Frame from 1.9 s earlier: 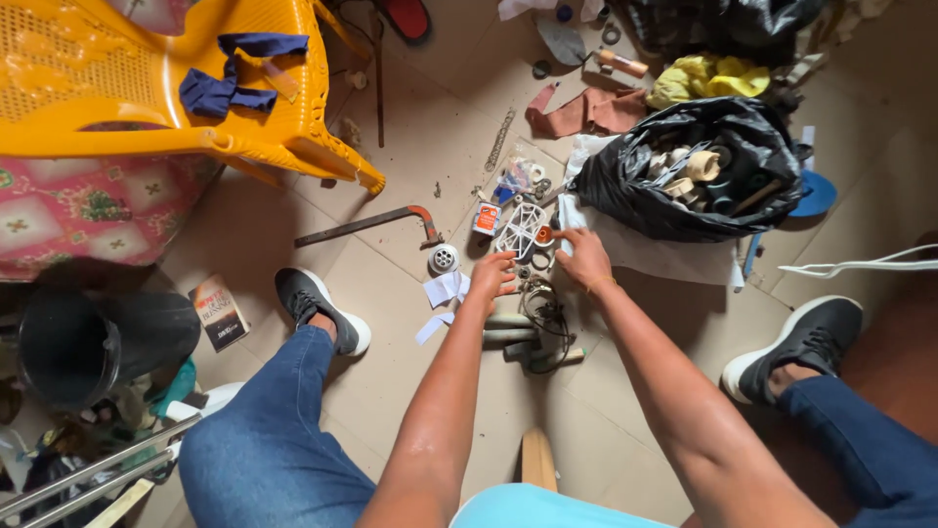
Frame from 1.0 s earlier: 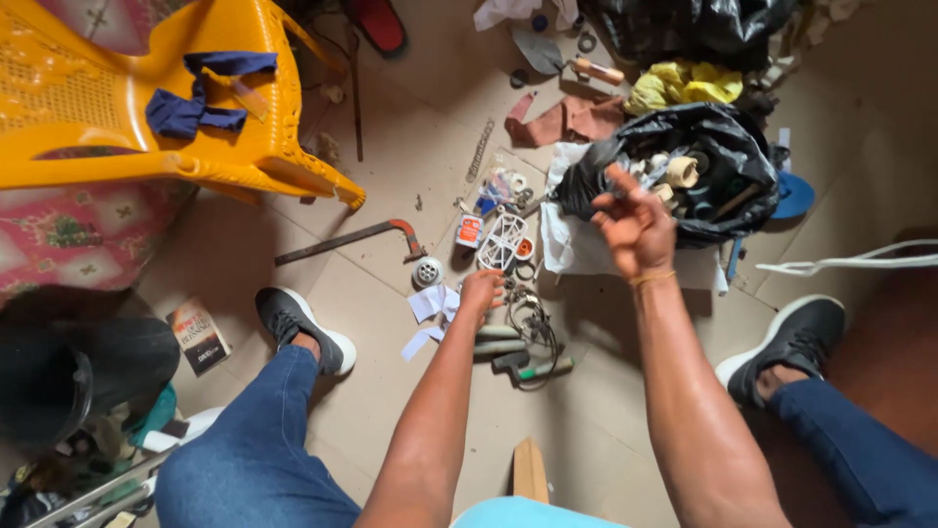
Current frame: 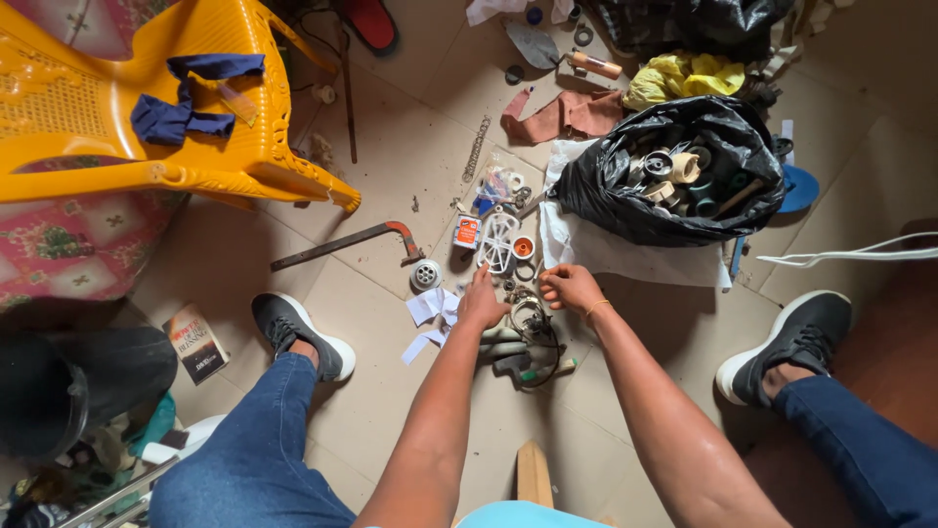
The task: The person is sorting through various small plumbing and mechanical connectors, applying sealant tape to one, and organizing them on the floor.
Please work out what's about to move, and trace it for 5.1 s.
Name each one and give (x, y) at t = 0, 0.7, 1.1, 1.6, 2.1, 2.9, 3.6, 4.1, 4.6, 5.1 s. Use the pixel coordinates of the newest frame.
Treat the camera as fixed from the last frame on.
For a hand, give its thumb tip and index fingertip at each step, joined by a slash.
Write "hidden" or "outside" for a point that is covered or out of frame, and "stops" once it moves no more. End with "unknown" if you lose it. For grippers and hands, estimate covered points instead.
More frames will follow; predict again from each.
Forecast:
white plastic lattice cage: (497, 242) (514, 243) (599, 196) (695, 194) stops
metal ring clamp: (526, 312) (526, 312) (526, 312) (526, 312) (531, 326) (551, 316) (602, 234) (687, 201) (683, 140) (683, 140)
black tool with cord: (525, 361) (525, 361) (525, 361) (525, 361) (525, 361) (524, 390) (586, 348) (605, 343) stops
green-capped marker: (547, 370) (547, 370) (547, 370) (547, 370) (547, 370) (547, 370) (547, 370) (547, 370) (606, 359) (598, 348)
pale grey-green pipe: (501, 333) (501, 333) (501, 333) (501, 333) (501, 333) (501, 333) (501, 333) (505, 342) (508, 352) (503, 341)
grey pipe with end fitting: (501, 349) (501, 349) (501, 349) (501, 349) (501, 349) (501, 349) (501, 349) (501, 349) (506, 383) (497, 367)
left hand: (509, 310)/(485, 272) (526, 296)/(516, 271) (534, 286)/(548, 266) (473, 284)/(474, 284) (517, 329)/(505, 319) (522, 323)/(523, 327) (593, 330)/(600, 322) (539, 304)/(543, 298) (504, 335)/(499, 322) (496, 368)/(484, 324)
right hand: (544, 276)/(541, 280) (542, 264)/(543, 265) (610, 221)/(606, 217) (623, 244)/(610, 245) (554, 337)/(546, 333) (559, 337)/(561, 336) (594, 275)/(602, 267) (670, 233)/(688, 209) (573, 331)/(584, 337) (597, 341)/(612, 339)

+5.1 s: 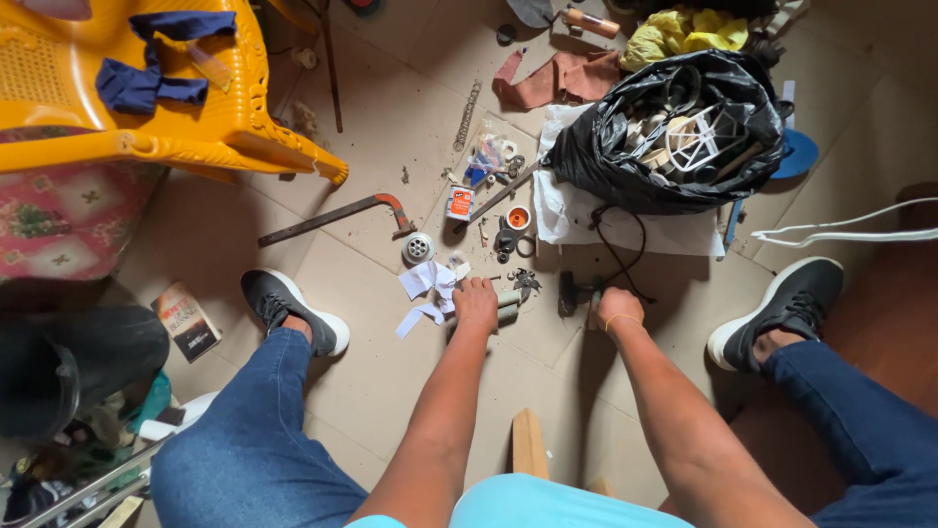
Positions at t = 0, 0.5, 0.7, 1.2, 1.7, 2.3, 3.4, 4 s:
green-capped marker: (595, 309) (583, 317) (568, 320) (565, 300) (560, 298) (587, 262) stops
pale grey-green pipe: (501, 298) (503, 295) (502, 282) (523, 272) (515, 277) (515, 276) (529, 276) (646, 153)
grey pipe with end fitting: (497, 314) (499, 310) (507, 299) (534, 301) (531, 300) (532, 300) (578, 301) (668, 174)
left hand: (493, 329)/(481, 287) (488, 300)/(484, 288) (495, 311)/(486, 280) (541, 284)/(532, 274) (539, 291)/(531, 282) (538, 285)/(534, 284) (538, 290)/(544, 275) (547, 176)/(584, 153)
right hand: (595, 303)/(609, 301) (580, 318)/(584, 329) (572, 323)/(577, 335) (571, 304)/(553, 308) (557, 305)/(553, 305) (595, 287)/(585, 303) (565, 292)/(556, 287) (659, 161)/(646, 150)

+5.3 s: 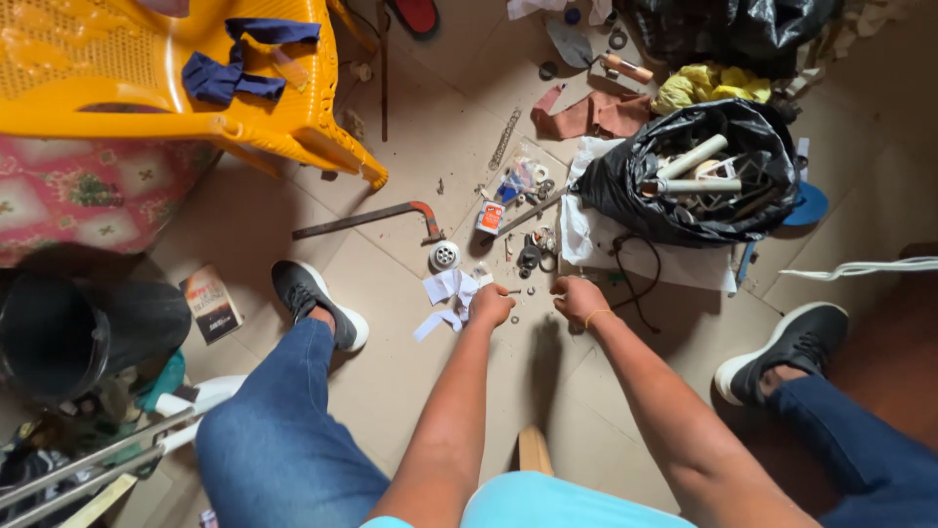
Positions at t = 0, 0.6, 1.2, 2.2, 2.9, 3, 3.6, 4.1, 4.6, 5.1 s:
black finned impeller: hidden hidden (500, 149) (508, 49) stops
white and orange round cap: (538, 235) (538, 235) (538, 235) (538, 235) (538, 235) (538, 235) (538, 235) (538, 235) (532, 238) (550, 254)
black rubber fitting: (528, 258) (528, 258) (528, 258) (492, 258) hidden hidden hidden hidden hidden hidden
thin dark ring: (547, 264) (552, 262) (556, 259) (565, 247) hidden hidden hidden hidden hidden hidden
small black washer: hidden hidden (516, 267) (516, 267) (516, 267) (516, 267) (541, 265) hidden hidden hidden
bunch of white paper strips: (450, 287) (450, 287) (450, 287) (450, 287) (450, 287) (450, 287) (450, 287) (450, 287) (450, 287) (468, 279)
left hand: (515, 301)/(505, 291) (536, 228)/(541, 216) (497, 162)/(504, 158) (485, 247)/(495, 247) (505, 269)/(502, 256) (506, 269)/(501, 255) (484, 247)/(486, 269) (493, 259)/(492, 255) (475, 248)/(474, 241) (461, 274)/(448, 281)
right hand: (555, 301)/(553, 291) (547, 273)/(546, 270) (555, 247)/(555, 248) (567, 248)/(560, 245) (538, 250)/(543, 258) (524, 262)/(526, 261) (537, 269)/(545, 268) (550, 292)/(544, 282) (542, 262)/(537, 247) (545, 251)/(555, 262)

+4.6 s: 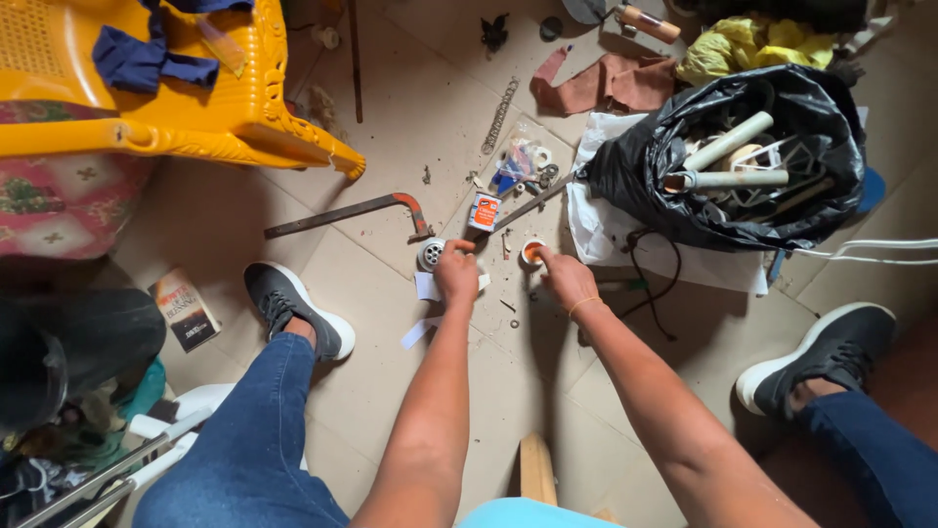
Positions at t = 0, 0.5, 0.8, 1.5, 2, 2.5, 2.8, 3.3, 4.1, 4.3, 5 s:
white and orange round cap: (533, 252) (554, 275) (560, 273) (566, 278) (793, 175) hidden hidden hidden hidden hidden hidden
round drain strainer: (431, 255) (431, 255) (431, 255) (519, 262) (729, 162) (829, 158) (829, 158) hidden hidden hidden hidden
bunch of white paper strips: (429, 287) (461, 300) (571, 302) stops
small orange and white can: (484, 211) (484, 211) (484, 211) (484, 211) (484, 211) (484, 211) (484, 211) (484, 211) (484, 211) (484, 211) (494, 195)
black plastic bag of parts: (725, 160) (725, 160) (725, 160) (725, 160) (725, 160) (749, 153) (744, 158) (776, 139) (770, 146) (765, 146) (759, 148)
left hand: (470, 258)/(469, 250) (457, 281)/(443, 289) (476, 251)/(463, 260) (510, 263)/(542, 269) (728, 123)/(721, 108) (779, 196)/(760, 156) (679, 155)/(641, 111) (707, 101)/(679, 119) (689, 142)/(661, 140) (590, 161)/(584, 165) (503, 218)/(485, 174)
right hand: (546, 275)/(540, 258) (550, 262)/(561, 274) (553, 260)/(563, 277) (576, 247)/(554, 256) (799, 140)/(760, 126) (806, 167)/(846, 150) (845, 178)/(870, 160) (919, 170)/(937, 143) (774, 155)/(775, 139) (708, 166)/(723, 153) (591, 258)/(590, 256)

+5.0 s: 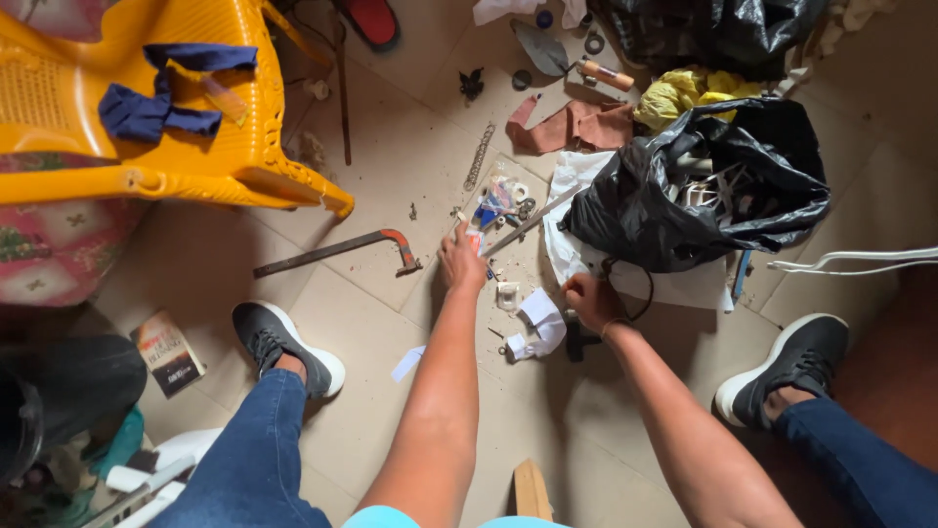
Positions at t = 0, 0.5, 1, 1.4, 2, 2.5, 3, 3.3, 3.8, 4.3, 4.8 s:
small orange and white can: (472, 241) (558, 242) (602, 237) (827, 164) (819, 184) (830, 199) (831, 199) (762, 202) hidden hidden hidden
black plastic bag of parts: (699, 185) (699, 185) (699, 185) (692, 188) (711, 195) (715, 192) (715, 194) (727, 190) (705, 187) stops
clear packet with blue parts: (494, 201) (494, 201) (494, 201) (494, 201) (494, 201) (494, 201) (494, 201) (494, 201) (491, 203) (488, 205) (503, 228)
left hand: (482, 260)/(462, 221) (497, 210)/(525, 207) (504, 193)/(549, 183) (683, 148)/(615, 144) (662, 174)/(650, 167) (660, 182)/(648, 176) (662, 183)/(650, 175) (671, 177)/(660, 168) (526, 168)/(525, 168) (494, 229)/(493, 188) (509, 230)/(503, 206)
right hand: (567, 293)/(566, 291) (589, 210)/(538, 221) (621, 216)/(580, 196) (851, 152)/(811, 112) (861, 185)/(800, 149) (856, 181)/(809, 165) (862, 183)/(818, 161) (830, 174)/(774, 158) (757, 163)/(744, 165) (526, 259)/(530, 251) (550, 246)/(547, 242)

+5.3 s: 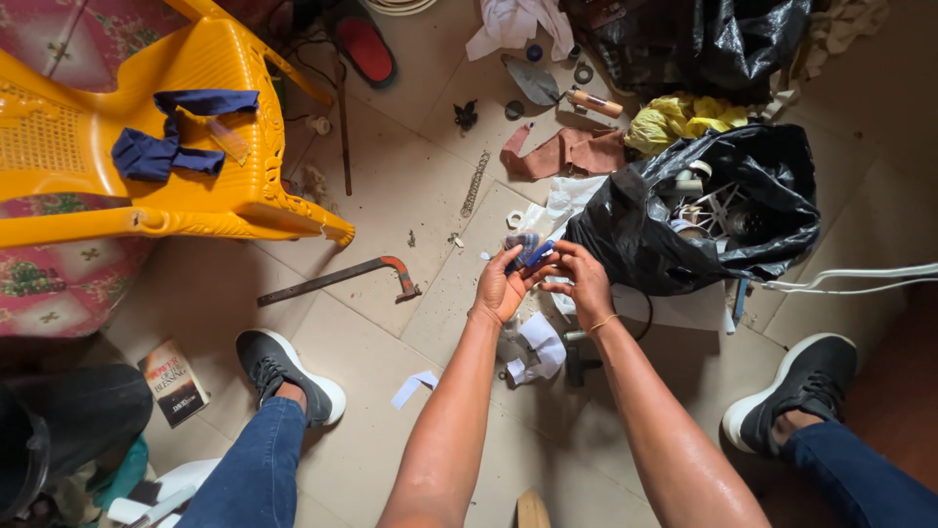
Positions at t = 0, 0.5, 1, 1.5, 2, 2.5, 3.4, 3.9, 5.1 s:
clear packet with blue parts: (531, 252) (538, 270) (603, 301) (894, 509) outside hidden outside hidden outside
left hand: (518, 245)/(534, 239) (508, 257)/(543, 249) (531, 273)/(570, 255) (715, 371)/(727, 340) (836, 516)/(766, 494) outside (795, 519)/(746, 444) outside (673, 394)/(733, 344)
right hand: (568, 251)/(551, 248) (553, 267)/(556, 244) (639, 267)/(629, 233) (936, 310)/(842, 318) (903, 457)/(907, 403) outside (861, 447)/(821, 407) (912, 508)/(874, 373) (915, 451)/(908, 402)

